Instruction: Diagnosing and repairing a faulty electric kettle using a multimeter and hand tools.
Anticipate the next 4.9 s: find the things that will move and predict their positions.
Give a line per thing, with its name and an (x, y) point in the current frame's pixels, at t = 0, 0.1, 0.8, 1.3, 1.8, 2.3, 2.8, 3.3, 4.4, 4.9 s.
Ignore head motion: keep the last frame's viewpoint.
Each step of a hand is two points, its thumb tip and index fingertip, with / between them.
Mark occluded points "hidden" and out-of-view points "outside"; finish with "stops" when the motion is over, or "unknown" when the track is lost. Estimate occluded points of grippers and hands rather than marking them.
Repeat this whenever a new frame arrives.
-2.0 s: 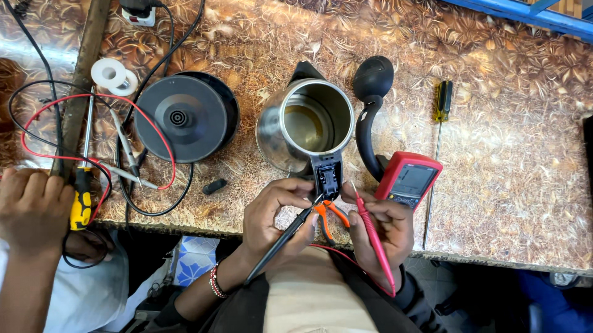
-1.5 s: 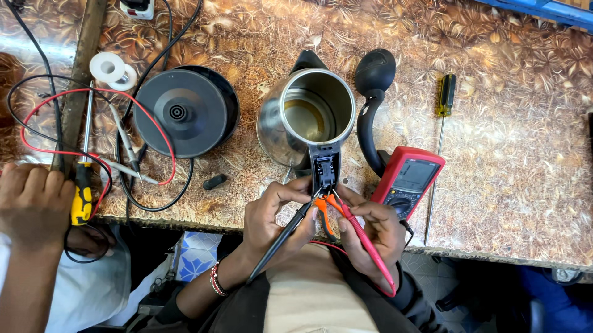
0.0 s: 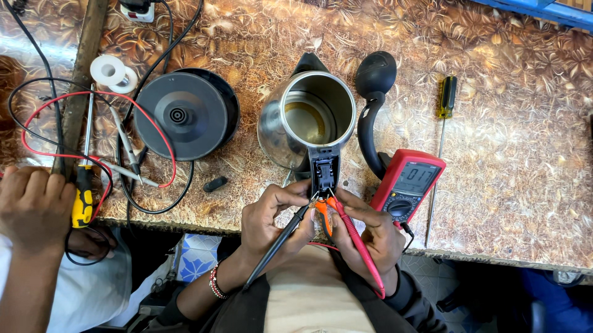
stainless steel electric kettle: (309, 120) (309, 120) (309, 120) (309, 120) (308, 122) (318, 101) (303, 124) (272, 149) (289, 142) (299, 139)
black multimeter probe: (285, 233) (285, 233) (284, 233) (273, 233) (261, 221) (236, 200) (201, 187) (167, 206) (190, 192) (195, 184)
red multimeter probe: (357, 239) (357, 239) (355, 239) (366, 243) (340, 226) (389, 171) (391, 144) (339, 155) (398, 191) (390, 201)
left hand: (313, 213)/(302, 200) (313, 213)/(302, 201) (312, 213)/(301, 200) (304, 214)/(295, 200) (292, 206)/(285, 196) (271, 179)/(254, 168) (242, 159)/(233, 154) (214, 178)/(209, 175) (232, 162)/(222, 157) (239, 154)/(225, 151)
right hand: (332, 217)/(348, 212) (332, 217)/(348, 212) (331, 217)/(346, 211) (347, 224)/(358, 215) (317, 203)/(322, 190) (356, 142)/(357, 135) (364, 115)/(352, 104) (302, 133)/(290, 130) (389, 175)/(381, 144) (370, 180)/(372, 164)

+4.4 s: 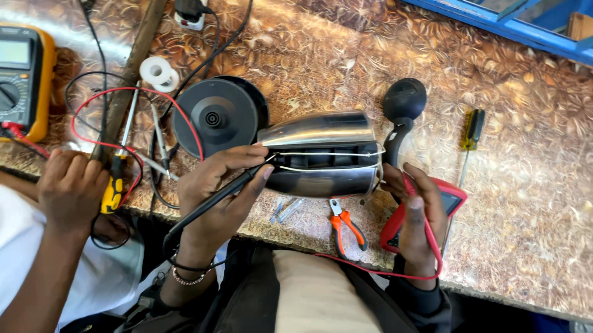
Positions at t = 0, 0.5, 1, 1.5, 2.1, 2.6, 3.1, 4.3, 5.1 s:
stainless steel electric kettle: (322, 155) (330, 153) (334, 160) (325, 166) (328, 166) (327, 166) (331, 171) (326, 175) (323, 171)
black multimeter probe: (227, 191) (232, 184) (232, 168) (227, 184) (227, 188) (229, 191) (237, 191) (221, 203) (216, 215)
red multimeter probe: (422, 215) (412, 224) (431, 219) (412, 206) (422, 200) (419, 201) (414, 200) (418, 207) (417, 206)
left hand: (269, 168)/(260, 162) (274, 161)/(262, 157) (275, 150)/(261, 146) (265, 165)/(252, 164) (265, 167)/(253, 166) (271, 167)/(257, 165) (279, 171)/(269, 165) (269, 190)/(263, 181) (258, 193)/(249, 190)
right hand: (415, 199)/(408, 167) (394, 200)/(397, 186) (413, 199)/(409, 184) (395, 190)/(400, 179) (401, 186)/(399, 174) (398, 187)/(396, 175) (393, 185)/(394, 175) (396, 188)/(401, 180) (404, 194)/(401, 186)

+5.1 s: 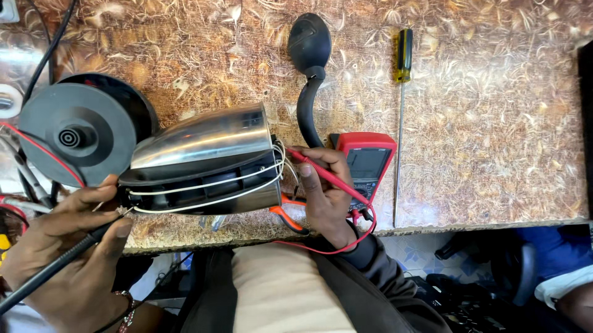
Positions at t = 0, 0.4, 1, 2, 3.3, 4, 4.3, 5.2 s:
stainless steel electric kettle: (206, 164) (209, 164) (212, 164) (209, 162) (229, 152) (234, 151) (207, 157) (161, 189)
black multimeter probe: (65, 259) (82, 245) (85, 243) (84, 242) hidden hidden (89, 197) (43, 245)
red multimeter probe: (327, 176) (329, 178) (331, 178) (336, 173) (333, 162) (333, 161) (336, 165) (263, 222)
right hand: (308, 167)/(308, 155) (310, 171)/(306, 160) (310, 172)/(307, 161) (316, 163)/(312, 146) (316, 156)/(307, 147) (315, 155)/(305, 144) (314, 158)/(307, 147) (229, 220)/(248, 176)

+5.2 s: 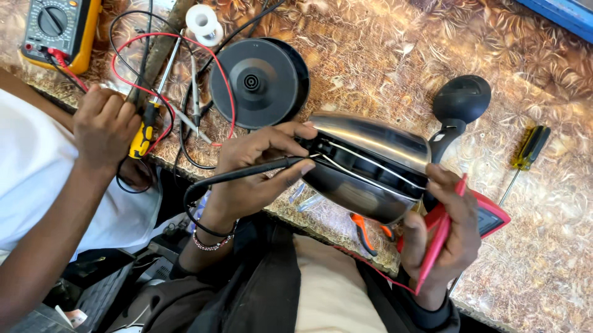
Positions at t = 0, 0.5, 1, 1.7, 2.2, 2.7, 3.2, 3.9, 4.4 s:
stainless steel electric kettle: (366, 166) (354, 156) (366, 97) (381, 101) (370, 103) stops
black multimeter probe: (259, 168) (234, 160) (316, 206) (315, 199) stops
red multimeter probe: (441, 231) (415, 185) (419, 126) (436, 185) (434, 204) (396, 229) (391, 218) stops
left hand: (310, 164)/(303, 155) (280, 152)/(276, 139) (366, 204)/(369, 198) (356, 196)/(355, 191) (354, 184)/(350, 184) (351, 179)/(348, 183) stops
right hand: (411, 217)/(431, 187) (415, 171)/(415, 143) (401, 106)/(439, 88) (414, 168)/(420, 139) (430, 198)/(434, 165) (373, 209)/(386, 198) (373, 193)/(384, 184) (369, 195)/(381, 186) (368, 195)/(380, 187)

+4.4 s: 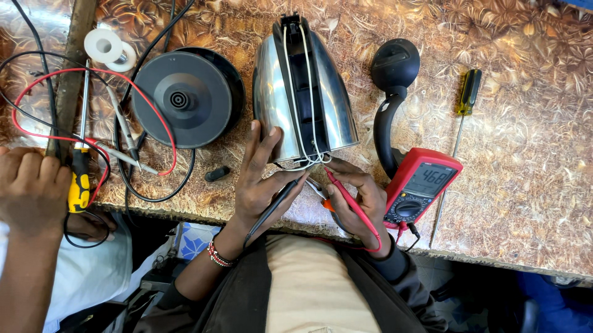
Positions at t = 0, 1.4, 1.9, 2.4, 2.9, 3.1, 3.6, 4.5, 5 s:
black multimeter probe: (273, 205) (274, 206) (273, 206) (276, 206) (260, 202) (270, 200) (271, 198) (269, 197) (265, 201)
red multimeter probe: (352, 203) (351, 202) (352, 202) (356, 204) (363, 199) (366, 197) (366, 197) (361, 196) (374, 195)
left hand: (306, 172)/(305, 176) (307, 174)/(302, 176) (307, 174)/(304, 175) (308, 173)/(304, 177) (300, 180)/(293, 176) (304, 173)/(298, 172) (303, 169)/(296, 169) stops
right hand: (328, 185)/(336, 174) (329, 187)/(337, 174) (329, 185)/(336, 174) (332, 185)/(339, 173) (343, 180)/(351, 170) (345, 178)/(355, 167) (346, 178)/(354, 170) (339, 175)/(347, 166) (363, 180)/(369, 171)

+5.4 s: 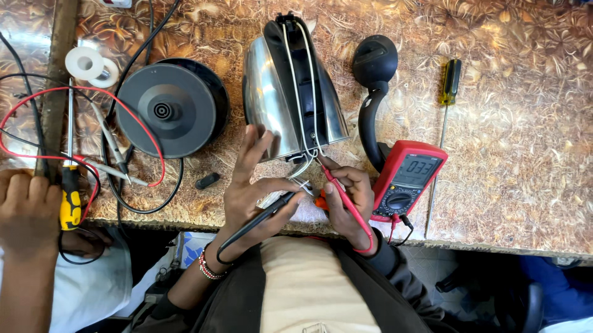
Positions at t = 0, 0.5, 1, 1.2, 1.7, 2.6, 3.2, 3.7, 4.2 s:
stainless steel electric kettle: (292, 91) (288, 91) (288, 91) (288, 92) (288, 92) (289, 95) (278, 100) (286, 99) (286, 92)
black multimeter probe: (262, 217) (270, 208) (270, 207) (270, 207) stops
red multimeter probe: (345, 198) (342, 205) (340, 204) (339, 204) (339, 203) (396, 206) (335, 115) (384, 178) hidden
left hand: (303, 191)/(295, 191) (299, 175)/(294, 180) (297, 174)/(293, 176) (296, 173)/(293, 175) (295, 173)/(292, 175) (296, 174)/(293, 175) (292, 181)/(289, 179) stops
right hand: (328, 184)/(335, 175) (318, 187)/(326, 178) (316, 187)/(323, 177) (316, 186)/(324, 177) (315, 185)/(323, 176) (385, 182)/(371, 155) (289, 93)/(300, 58) (355, 160)/(350, 123) (380, 302)/(362, 277)

